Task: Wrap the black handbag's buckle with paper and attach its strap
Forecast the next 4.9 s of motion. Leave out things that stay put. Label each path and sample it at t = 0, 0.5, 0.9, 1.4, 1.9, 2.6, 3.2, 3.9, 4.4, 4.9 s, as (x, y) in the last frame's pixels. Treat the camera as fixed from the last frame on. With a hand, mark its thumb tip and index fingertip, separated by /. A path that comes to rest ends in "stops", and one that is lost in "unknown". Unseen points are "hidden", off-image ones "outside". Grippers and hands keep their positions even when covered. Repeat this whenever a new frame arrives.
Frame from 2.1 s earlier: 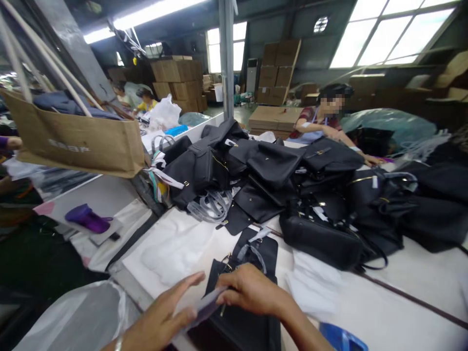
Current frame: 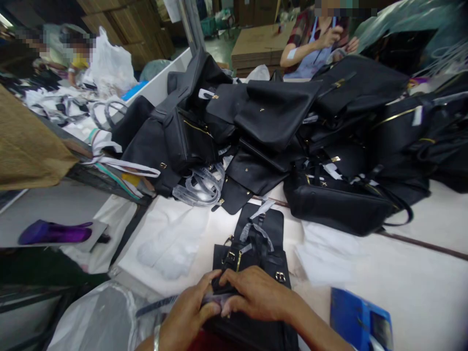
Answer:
black strap in clear plastic sleeve: (201, 301) (202, 317) (210, 306) (211, 289) (211, 283) (224, 266) (227, 259) (205, 267) (211, 303) (210, 299)
left hand: (215, 306)/(221, 273) (212, 298)/(221, 292) (217, 284)/(213, 301) (227, 283)/(230, 291) (219, 268)/(217, 282) (229, 256)/(225, 267) (241, 245)/(240, 252) (246, 241)/(246, 243) outside (191, 285)/(193, 296)
right hand: (225, 315)/(222, 287) (237, 297)/(234, 299) (232, 302)/(233, 295) (230, 285)/(229, 274) (232, 276)/(234, 271) (244, 259)/(242, 255) (247, 254)/(244, 248) (250, 252)/(244, 241) (247, 251)/(247, 255) (241, 260)/(241, 260)

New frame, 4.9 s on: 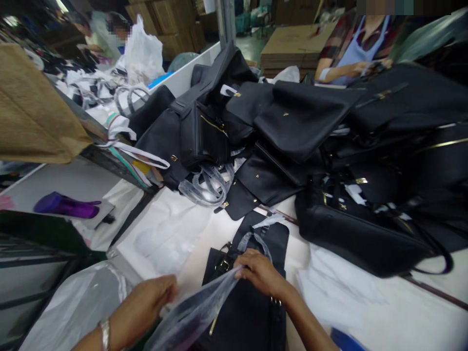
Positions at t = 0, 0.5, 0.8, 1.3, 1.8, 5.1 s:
black strap in clear plastic sleeve: (197, 312) (225, 278) (232, 268) (240, 270) (246, 268) (254, 262)
left hand: (180, 292)/(180, 304) (235, 273)/(234, 279) (234, 270)/(231, 278) (247, 265)/(245, 267) (254, 265)/(250, 268) (253, 258)/(249, 260)
right hand: (237, 275)/(237, 275) (245, 272)/(241, 260) (260, 264)/(258, 258) (258, 269)/(257, 260) (259, 265)/(258, 265) (275, 265)/(267, 260)

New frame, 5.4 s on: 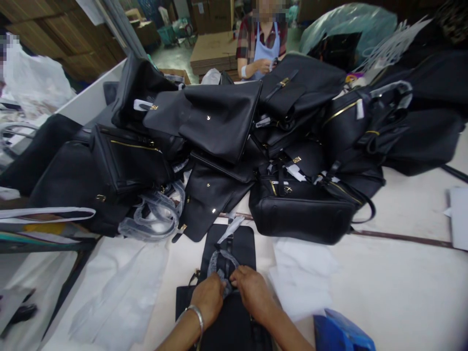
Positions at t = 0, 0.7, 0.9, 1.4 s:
black strap in clear plastic sleeve: (222, 289) (190, 318) (188, 320) (188, 315)
left hand: (222, 282)/(220, 286) (224, 276)/(220, 295) (217, 287)/(215, 295) (219, 291)/(211, 292)

